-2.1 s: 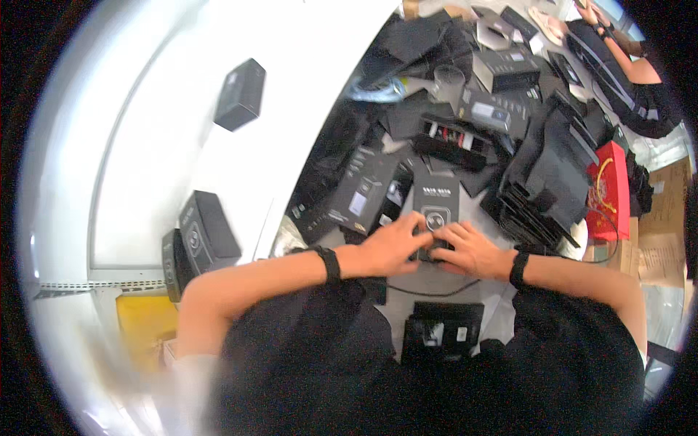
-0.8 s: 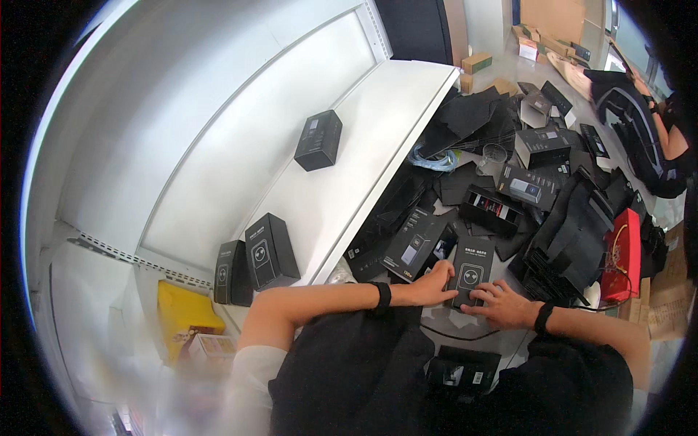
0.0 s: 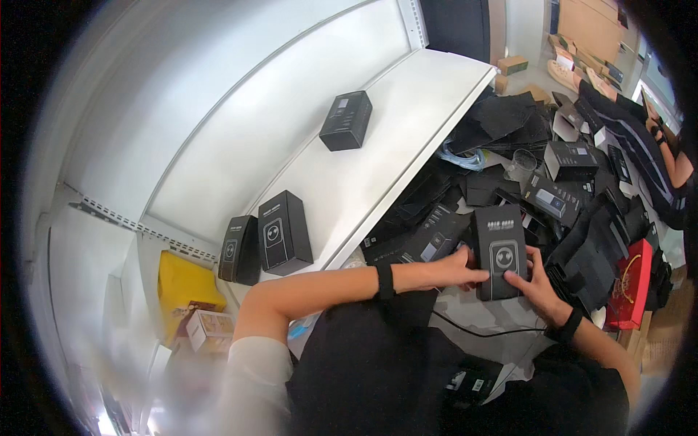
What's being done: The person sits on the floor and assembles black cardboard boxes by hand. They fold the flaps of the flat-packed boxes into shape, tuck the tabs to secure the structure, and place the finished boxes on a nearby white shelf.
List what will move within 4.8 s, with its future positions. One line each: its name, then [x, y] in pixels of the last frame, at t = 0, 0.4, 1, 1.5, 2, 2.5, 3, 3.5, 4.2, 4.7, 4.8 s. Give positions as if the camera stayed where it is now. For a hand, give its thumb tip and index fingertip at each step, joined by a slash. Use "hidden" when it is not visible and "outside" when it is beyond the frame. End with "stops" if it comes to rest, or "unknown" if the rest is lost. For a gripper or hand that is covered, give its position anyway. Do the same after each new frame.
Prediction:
assembled black box with round logo: [499, 251] [416, 203] [350, 200] [322, 193] [303, 192] [294, 199] stops
assembled black box with round logo: [285, 232] [285, 232] [281, 224] [262, 230] stops
flat printed black packaging sleeve: [469, 384] [469, 384] [469, 384] [469, 384] [469, 384] [469, 384] [469, 384] [452, 383] [493, 284] stops
left hand: [491, 276]/[476, 262] [399, 227]/[387, 209] [310, 250]/[284, 222] [319, 227]/[295, 189] [307, 218]/[288, 192] [417, 240]/[423, 229] [407, 308]/[405, 297] [419, 305]/[417, 297] [422, 300]/[418, 295] [421, 298]/[414, 292] [413, 294]/[403, 289]
right hand: [508, 273]/[518, 249] [436, 213]/[444, 197] [362, 220]/[370, 198] [381, 214]/[374, 195] [489, 235]/[481, 226] [562, 274]/[577, 252] [492, 361]/[485, 345] [472, 387]/[468, 371] [478, 362]/[468, 344] [478, 371]/[462, 345] [480, 365]/[467, 343]

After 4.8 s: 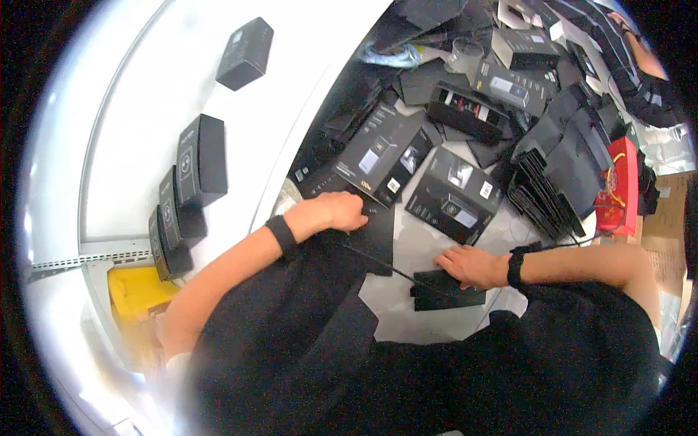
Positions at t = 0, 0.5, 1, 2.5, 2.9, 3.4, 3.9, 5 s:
foldable black box with open flaps: [424, 13] [424, 13] [424, 13] [424, 13] [423, 13] [432, 14] [479, 50] [444, 239]
left hand: [365, 222]/[353, 218] [326, 182]/[309, 153] [342, 152]/[338, 119] [355, 121]/[345, 113] [377, 140]/[384, 115] [370, 138]/[376, 111] [422, 114]/[389, 60] [406, 123]/[407, 128]
right hand: [463, 287]/[442, 264] [475, 247]/[463, 229] [470, 251]/[459, 233] [464, 158]/[463, 153] [432, 35]/[422, 17] [452, 27]/[445, 17] [537, 35]/[540, 43] [437, 181]/[428, 176]

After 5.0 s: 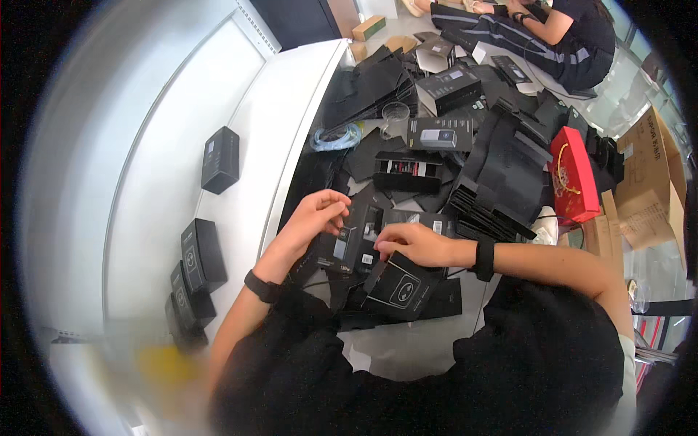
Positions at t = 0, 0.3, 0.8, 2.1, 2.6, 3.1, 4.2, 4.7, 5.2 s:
foldable black box with open flaps: [390, 289] [388, 304] [416, 230] [414, 172] [386, 188] [351, 197] [350, 187] [352, 191] [350, 196]
left hand: [343, 206]/[346, 208] [367, 293]/[365, 271] [382, 236]/[382, 189] [351, 236]/[340, 205] [340, 241]/[359, 183] [344, 196]/[350, 191] [323, 180]/[312, 169] [332, 187]/[303, 170] [336, 188]/[302, 174]
right hand: [375, 246]/[371, 242] [410, 301]/[396, 281] [439, 224]/[426, 218] [469, 129]/[461, 132] [417, 115]/[406, 152] [356, 217]/[382, 159] [394, 194]/[383, 168] [394, 199]/[385, 139] [399, 205]/[383, 185]

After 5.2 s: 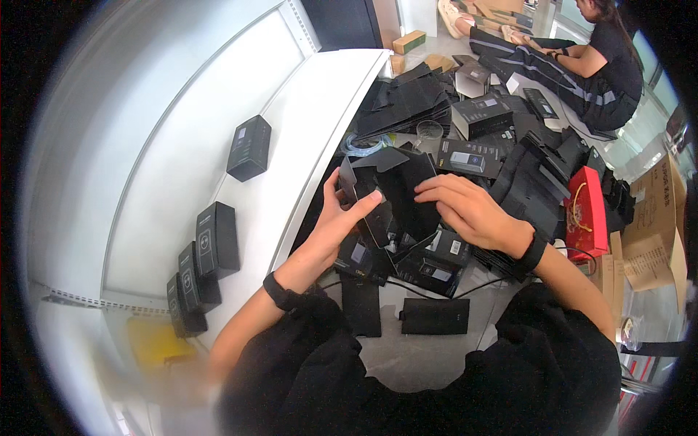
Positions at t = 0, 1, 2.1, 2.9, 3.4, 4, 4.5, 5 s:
foldable black box with open flaps: [390, 204] [384, 211] [393, 214] [388, 205] [407, 225] [390, 216] stops
left hand: [380, 194]/[340, 175] [383, 202]/[336, 173] [392, 209]/[348, 174] [389, 197]/[338, 169] [404, 213]/[361, 180] [365, 181]/[352, 167] [366, 181]/[346, 169] [369, 185]/[347, 178]
right hand: [436, 221]/[425, 199] [423, 252]/[404, 217] [417, 261]/[404, 190] [422, 215]/[413, 175] [429, 185]/[427, 173] [406, 246]/[404, 200] [413, 236]/[401, 195] [413, 199]/[415, 156]

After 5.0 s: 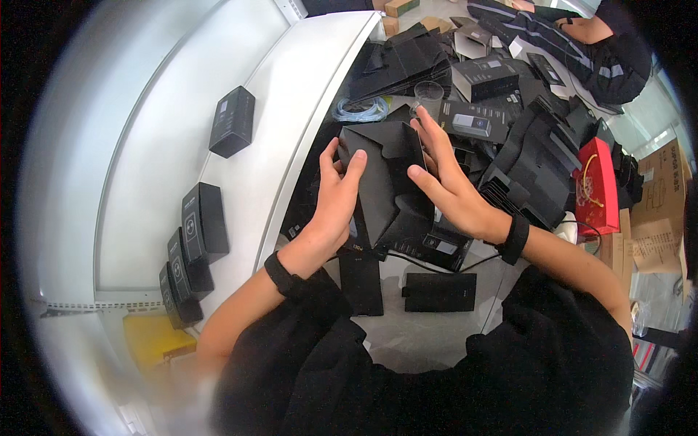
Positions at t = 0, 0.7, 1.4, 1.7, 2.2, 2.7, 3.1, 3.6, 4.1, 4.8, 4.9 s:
foldable black box with open flaps: [387, 185] [392, 184] [391, 189] [390, 186] [389, 194] [382, 200] [379, 196] [390, 198] [394, 197] stops
left hand: [362, 151]/[337, 144] [384, 163]/[348, 129] [392, 191]/[340, 129] [395, 183]/[341, 125] [394, 188]/[348, 131] [383, 193]/[352, 135] [380, 189]/[349, 135] [386, 192]/[354, 135] [392, 192]/[362, 136] [397, 192]/[362, 142] [397, 191]/[363, 142]
right hand: [414, 165]/[414, 116] [389, 199]/[412, 143] [392, 211]/[410, 143] [393, 210]/[411, 140] [397, 213]/[410, 152] [405, 220]/[406, 157] [402, 195]/[402, 156] [393, 206]/[404, 159] [399, 207]/[411, 158] [403, 203]/[420, 149] [403, 202]/[419, 147]

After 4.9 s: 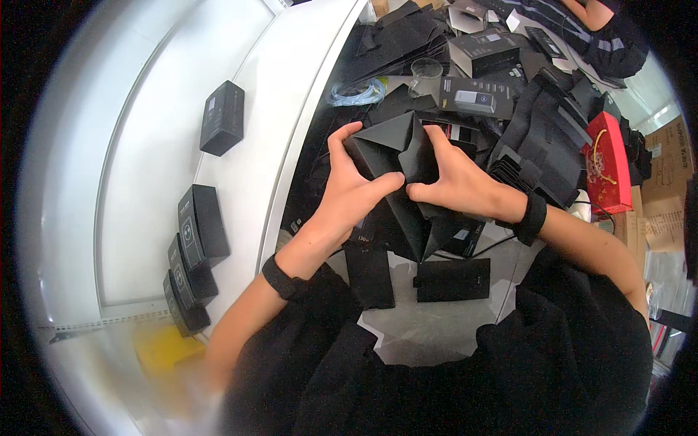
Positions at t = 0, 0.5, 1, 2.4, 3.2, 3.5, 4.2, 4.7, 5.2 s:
foldable black box with open flaps: [400, 183] [400, 179] [408, 181] [402, 217] [388, 222] stops
left hand: [401, 177]/[360, 125] [381, 168]/[333, 123] [385, 202]/[396, 180] [386, 225]/[401, 214] [385, 224]/[389, 222] stops
right hand: [408, 189]/[422, 128] [410, 187]/[420, 128] [416, 192]/[424, 138] [413, 220]/[413, 165] [398, 233]/[412, 168] [398, 244]/[411, 165] [397, 244]/[420, 167] [397, 245]/[416, 170] [403, 244]/[415, 174]

